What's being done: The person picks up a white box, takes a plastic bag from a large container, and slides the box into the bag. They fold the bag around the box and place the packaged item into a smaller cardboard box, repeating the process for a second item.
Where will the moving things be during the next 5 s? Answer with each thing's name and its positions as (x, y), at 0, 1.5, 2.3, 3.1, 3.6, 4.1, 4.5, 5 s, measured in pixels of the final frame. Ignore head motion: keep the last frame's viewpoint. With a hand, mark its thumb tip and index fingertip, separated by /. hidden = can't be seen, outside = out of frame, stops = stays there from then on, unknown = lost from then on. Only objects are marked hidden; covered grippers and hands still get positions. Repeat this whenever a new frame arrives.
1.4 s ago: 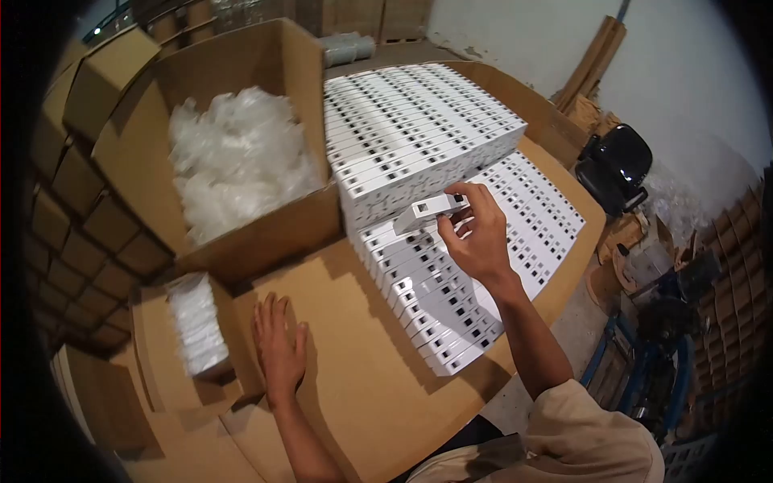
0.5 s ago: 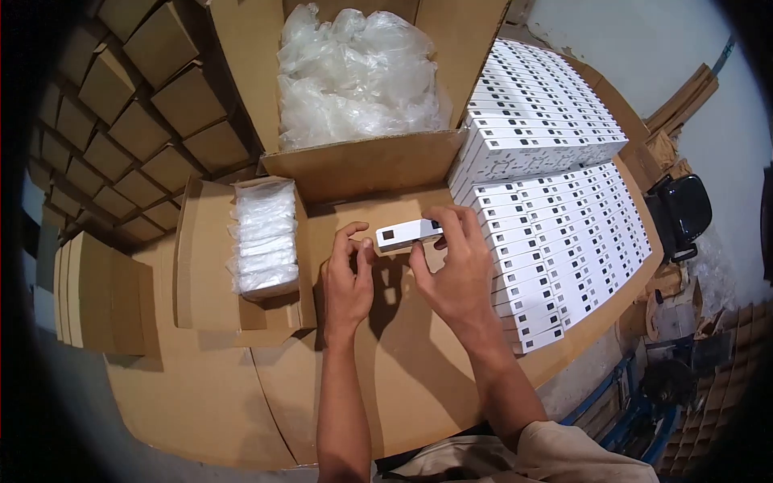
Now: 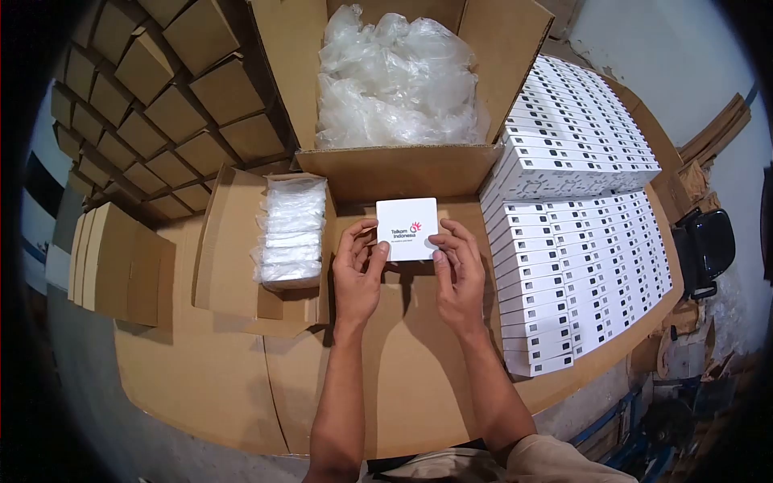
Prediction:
small white box with logo: (407, 229) (417, 247) stops
clear plastic bag: hidden hidden (425, 52) outside (435, 227) (424, 289) (424, 291) (415, 288)
left hand: (385, 242)/(372, 221) (380, 264)/(368, 225) (430, 47)/(438, 37) outside (406, 201)/(409, 201) (402, 275)/(396, 276) (384, 277)/(386, 277) (369, 275)/(378, 282)
right hand: (435, 255)/(436, 239) (453, 271)/(452, 232) (452, 270)/(455, 236) (448, 270)/(455, 240) (461, 285)/(463, 266) (458, 279)/(456, 279) (470, 277)/(466, 268) (443, 282)/(450, 299)

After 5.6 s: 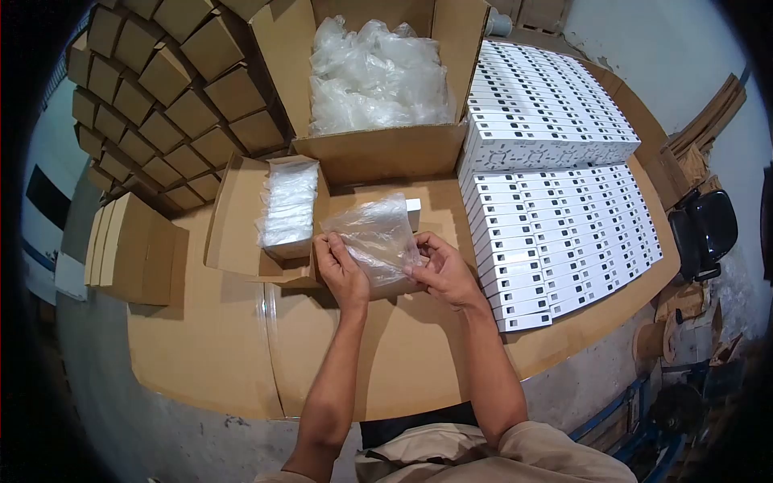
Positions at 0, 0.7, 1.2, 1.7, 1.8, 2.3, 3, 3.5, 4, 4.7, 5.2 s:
small white box with logo: (402, 211) (402, 211) (402, 211) (402, 211) (402, 211) (402, 211) (402, 211) (402, 211) (402, 211) (393, 211) (407, 187)
clear plastic bag: (374, 242) (406, 260) (402, 265) (397, 265) (397, 265) (393, 261) (390, 263) (392, 263) (392, 263) (384, 250) (387, 254)
left hand: (331, 234)/(342, 244) (369, 237)/(372, 245) (390, 240)/(375, 232) (401, 255)/(381, 233) (401, 256)/(383, 234) (398, 255)/(385, 237) (407, 264)/(404, 232) (410, 268)/(402, 235) (406, 274)/(398, 265) (393, 259)/(385, 251) (395, 261)/(386, 250)
right hand: (405, 265)/(407, 247) (442, 229)/(435, 238) (443, 229)/(435, 239) (414, 249)/(419, 233) (413, 248)/(417, 237) (404, 255)/(407, 244) (400, 264)/(401, 248) (398, 258)/(403, 246) (388, 250)/(394, 244) (424, 217)/(417, 194) (426, 210)/(442, 193)

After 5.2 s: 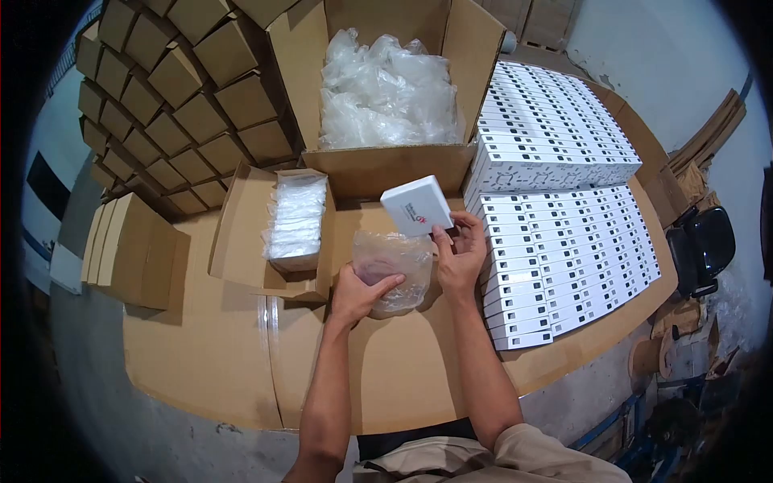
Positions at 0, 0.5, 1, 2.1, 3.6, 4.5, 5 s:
small white box with logo: (417, 206) (411, 214) (411, 234) (395, 242) (394, 257) (394, 256) (398, 261)
clear plastic bag: (394, 272) (397, 277) (398, 277) (388, 273) (394, 250) (391, 252) (396, 255)
left hand: (401, 279)/(393, 268) (403, 283)/(395, 271) (403, 283)/(392, 270) (385, 255)/(379, 250) (350, 240)/(368, 235) (384, 252)/(380, 239) (382, 247)/(378, 246)
right hand: (434, 229)/(450, 213) (438, 228)/(447, 222) (440, 231)/(448, 224) (412, 250)/(422, 221) (415, 243)/(420, 220) (408, 256)/(406, 241) (415, 248)/(422, 254)

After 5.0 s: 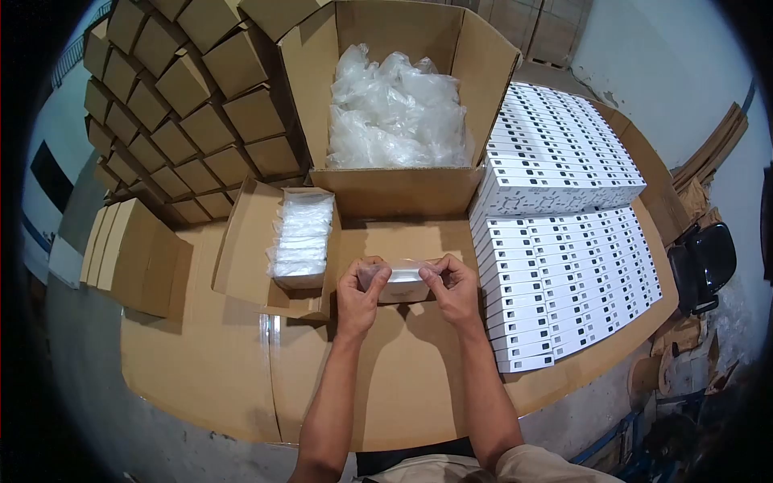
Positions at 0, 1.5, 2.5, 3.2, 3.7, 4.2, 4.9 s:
small white box with logo: (403, 284) (407, 285) (409, 283) (402, 284) (405, 278) (339, 260) (287, 278)
clear plastic bag: (402, 278) (395, 280) (406, 283) (399, 284) (400, 277) (334, 256) (282, 276)
left hand: (388, 269)/(384, 268) (387, 268)/(363, 249) (400, 289)/(400, 276) (394, 285)/(388, 261) (391, 302)/(364, 267) (384, 398)/(365, 361) (379, 400)/(363, 365)
right hand: (421, 271)/(428, 277) (411, 287)/(414, 274) (412, 287)/(415, 274) (420, 286)/(414, 274) (424, 279)/(424, 265) (374, 277)/(378, 260) (319, 290)/(306, 279)

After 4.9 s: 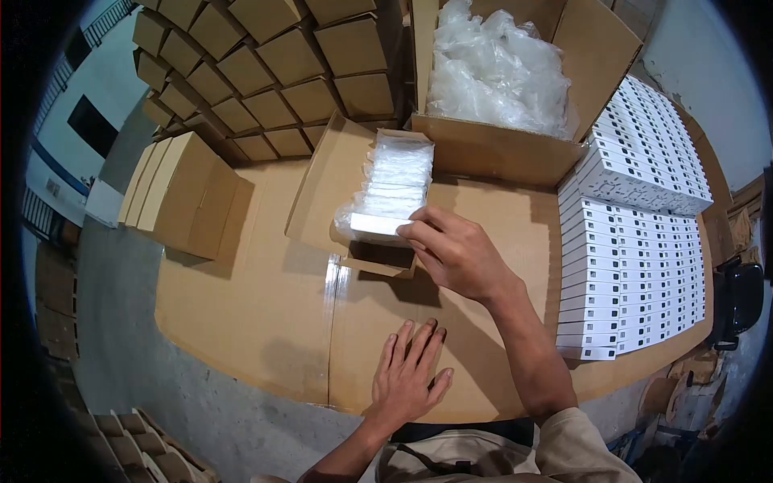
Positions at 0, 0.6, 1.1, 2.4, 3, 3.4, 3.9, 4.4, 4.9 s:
small white box with logo: (382, 229) (384, 236) (396, 237) stops
clear plastic bag: (376, 227) (379, 232) (394, 234) stops
small white box with logo: (614, 184) (614, 184) (614, 184) (621, 199) (589, 207) (539, 209) (506, 203) (504, 213) (501, 219)
left hand: (449, 372)/(440, 332) (448, 370)/(441, 331) (476, 326)/(472, 291) (499, 245)/(497, 213) (494, 230)/(494, 212) (489, 218)/(491, 204) (477, 204)/(480, 192) (481, 227)/(476, 205) (481, 230)/(477, 211)
right hand: (418, 247)/(408, 233) (409, 239)/(411, 237) (460, 258)/(463, 212) (635, 212)/(633, 188) (604, 224)/(610, 200) (556, 223)/(562, 199) (523, 229)/(529, 218) (521, 235)/(534, 225) (520, 238)/(531, 226)

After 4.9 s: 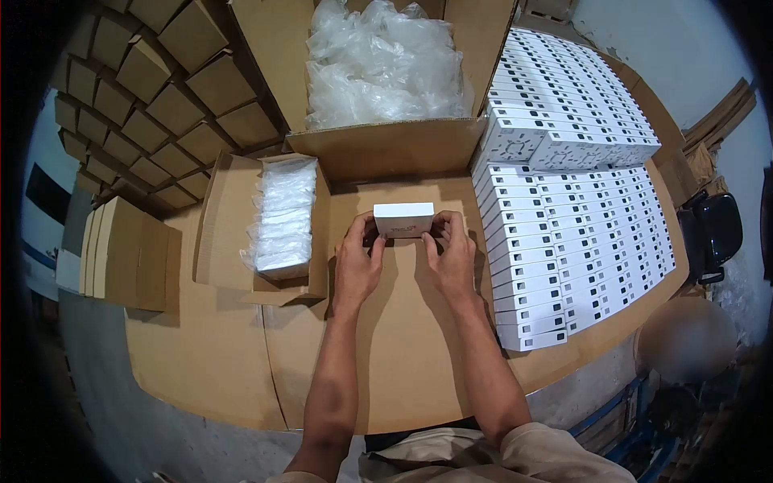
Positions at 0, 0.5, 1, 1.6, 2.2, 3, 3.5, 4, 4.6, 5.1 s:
clear plastic bag: hidden hidden hidden hidden hidden (407, 31) outside (388, 233) (414, 281) (421, 264)
left hand: (382, 235)/(374, 216) (382, 237)/(374, 217) (371, 237)/(355, 201) (433, 68)/(423, 46) (409, 54)/(420, 39) (415, 39)/(401, 26) outside (372, 217)/(360, 182) (398, 253)/(398, 237) (396, 257)/(398, 247)
right hand: (428, 234)/(436, 219) (429, 236)/(438, 219) (439, 242)/(442, 211) (439, 244)/(444, 211) (435, 242)/(442, 213) (434, 241)/(442, 214) (436, 244)/(442, 219) (440, 257)/(443, 247) (425, 265)/(420, 263) (460, 245)/(447, 238)

